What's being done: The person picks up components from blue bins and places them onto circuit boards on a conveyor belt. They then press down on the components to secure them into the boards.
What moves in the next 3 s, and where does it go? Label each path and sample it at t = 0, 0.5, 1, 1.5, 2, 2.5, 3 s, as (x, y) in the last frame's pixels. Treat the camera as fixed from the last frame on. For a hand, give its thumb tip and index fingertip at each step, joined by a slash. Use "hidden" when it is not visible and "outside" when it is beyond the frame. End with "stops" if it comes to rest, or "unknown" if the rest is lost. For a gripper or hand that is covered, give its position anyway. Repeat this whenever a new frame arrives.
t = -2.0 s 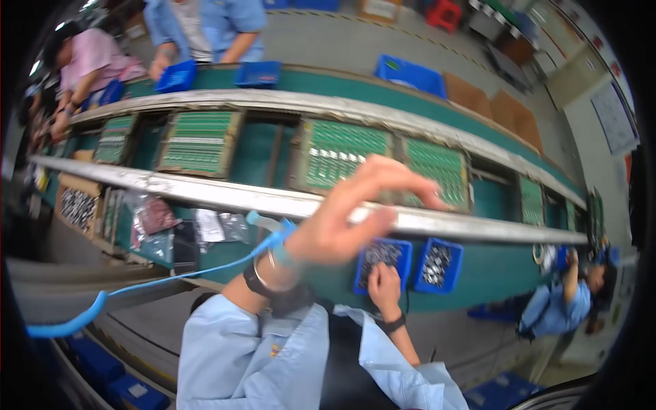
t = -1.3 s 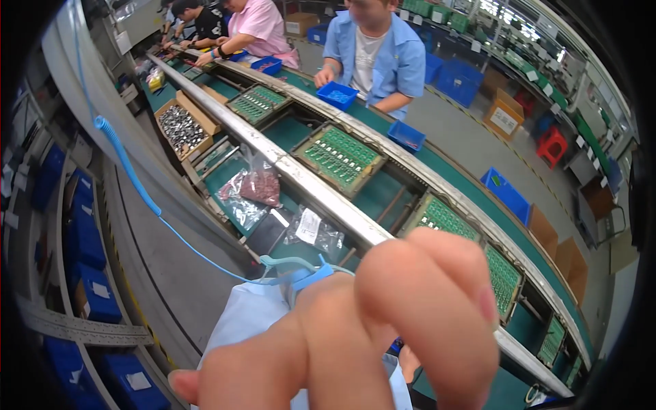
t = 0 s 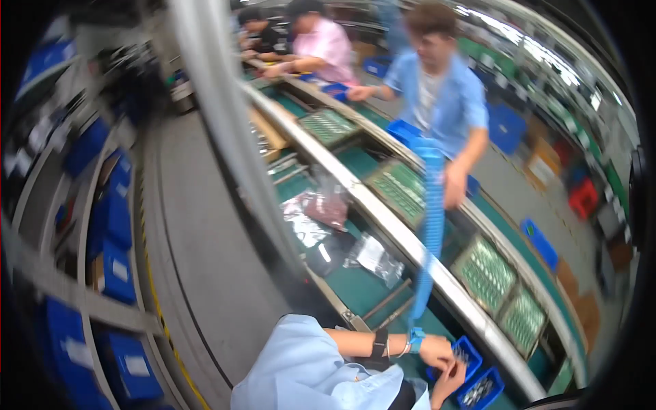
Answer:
small black capacitor: hidden (487, 311) (503, 278) (499, 265) (495, 261) stops
left hand: (442, 367)/(441, 362) (442, 327)/(445, 325) (447, 324)/(448, 322) (449, 323)/(447, 320) stops
right hand: (454, 356)/(454, 355) (496, 313)/(494, 309) (506, 279)/(506, 276) (500, 266)/(501, 264) (497, 262)/(498, 261) stops

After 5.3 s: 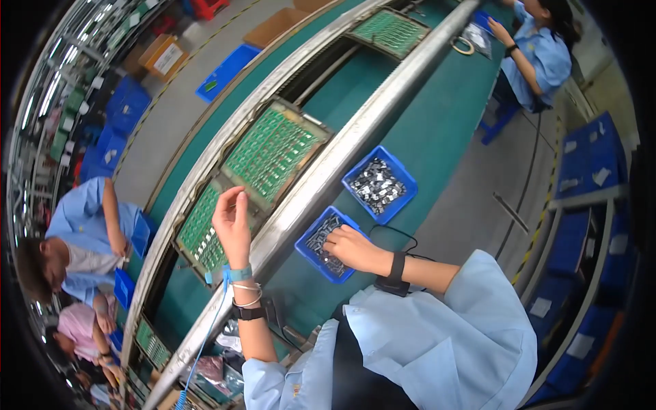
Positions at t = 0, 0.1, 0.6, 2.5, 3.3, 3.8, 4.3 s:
small black capacitor: (243, 190) (240, 181) (243, 172) (254, 171) (251, 176) stops
left hand: (246, 191)/(246, 181) (237, 185)/(236, 176) (242, 177)/(240, 170) (252, 172)/(249, 175) (250, 177)/(247, 178) stops
right hand: (335, 249)/(331, 246) (330, 253)/(328, 250) (338, 243)/(331, 237) stops

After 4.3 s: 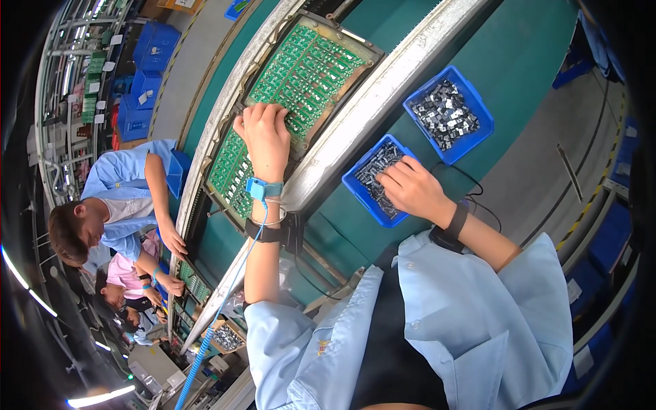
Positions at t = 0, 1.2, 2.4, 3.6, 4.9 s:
small black capacitor: (286, 111) (287, 118) (289, 126) hidden hidden
small black capacitor: hidden hidden hidden (339, 161) (282, 143)
left hand: (283, 111)/(281, 112) (283, 120)/(282, 119) (285, 131)/(287, 124) (383, 199)/(378, 192) (386, 193)/(382, 193)

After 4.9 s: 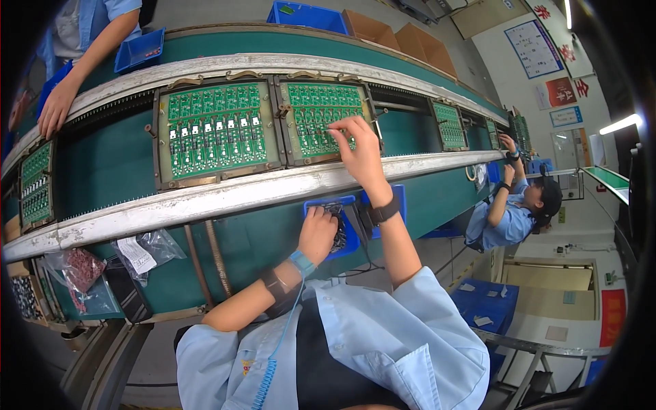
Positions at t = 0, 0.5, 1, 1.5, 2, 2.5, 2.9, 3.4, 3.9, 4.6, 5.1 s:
small black capacitor: (328, 128) (324, 125) (321, 125) (321, 127) (323, 125) (325, 125) (342, 117) hidden hidden hidden hidden
small black capacitor: hidden hidden hidden hidden hidden hidden hidden hidden (351, 156) (367, 118) (369, 112)
left hand: (333, 227)/(329, 225) (335, 226)/(332, 225) (335, 226)/(332, 225) (336, 227)/(334, 225) (339, 227)/(337, 225) (340, 225)/(338, 222) (353, 221)/(351, 217) (346, 234)/(353, 224) (348, 153)/(349, 145) (365, 120)/(364, 114) (370, 112)/(367, 109)
right hand: (334, 133)/(335, 126) (328, 126)/(328, 124) (325, 127)/(326, 124) (325, 125)/(326, 124) (332, 127)/(328, 126) (327, 127)/(330, 129) (345, 134)/(345, 133) (338, 150)/(329, 131) (362, 215)/(363, 211) (378, 217)/(380, 213) (373, 215)/(375, 211)

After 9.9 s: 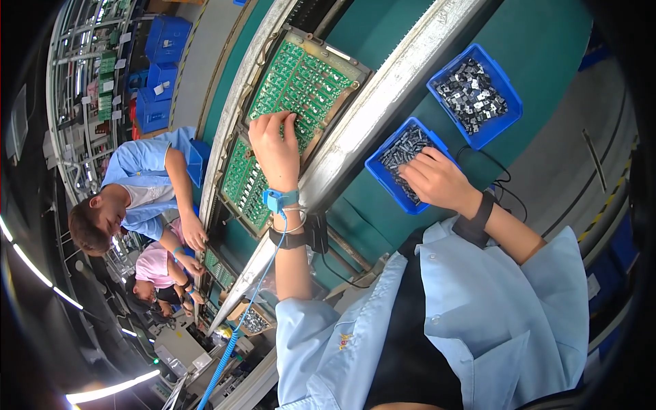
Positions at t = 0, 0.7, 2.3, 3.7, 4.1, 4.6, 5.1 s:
green circuit board panel in carrier frame: (304, 92) (304, 92) (264, 150) (290, 152) (336, 92) (295, 127) (295, 127)
small black capacitor: hidden hidden hidden hidden hidden (412, 176) (410, 89)
left hand: (290, 116)/(287, 116) (290, 117)/(287, 115) (297, 193)/(292, 187) (345, 170)/(344, 170) (397, 113)/(397, 114) (388, 182)/(385, 174) (409, 186)/(405, 182)
right hand: (406, 177)/(405, 171) (405, 176)/(404, 171) (386, 213)/(383, 209) (402, 225)/(401, 222) (416, 220)/(412, 215) (417, 184)/(414, 179) (416, 96)/(410, 82)

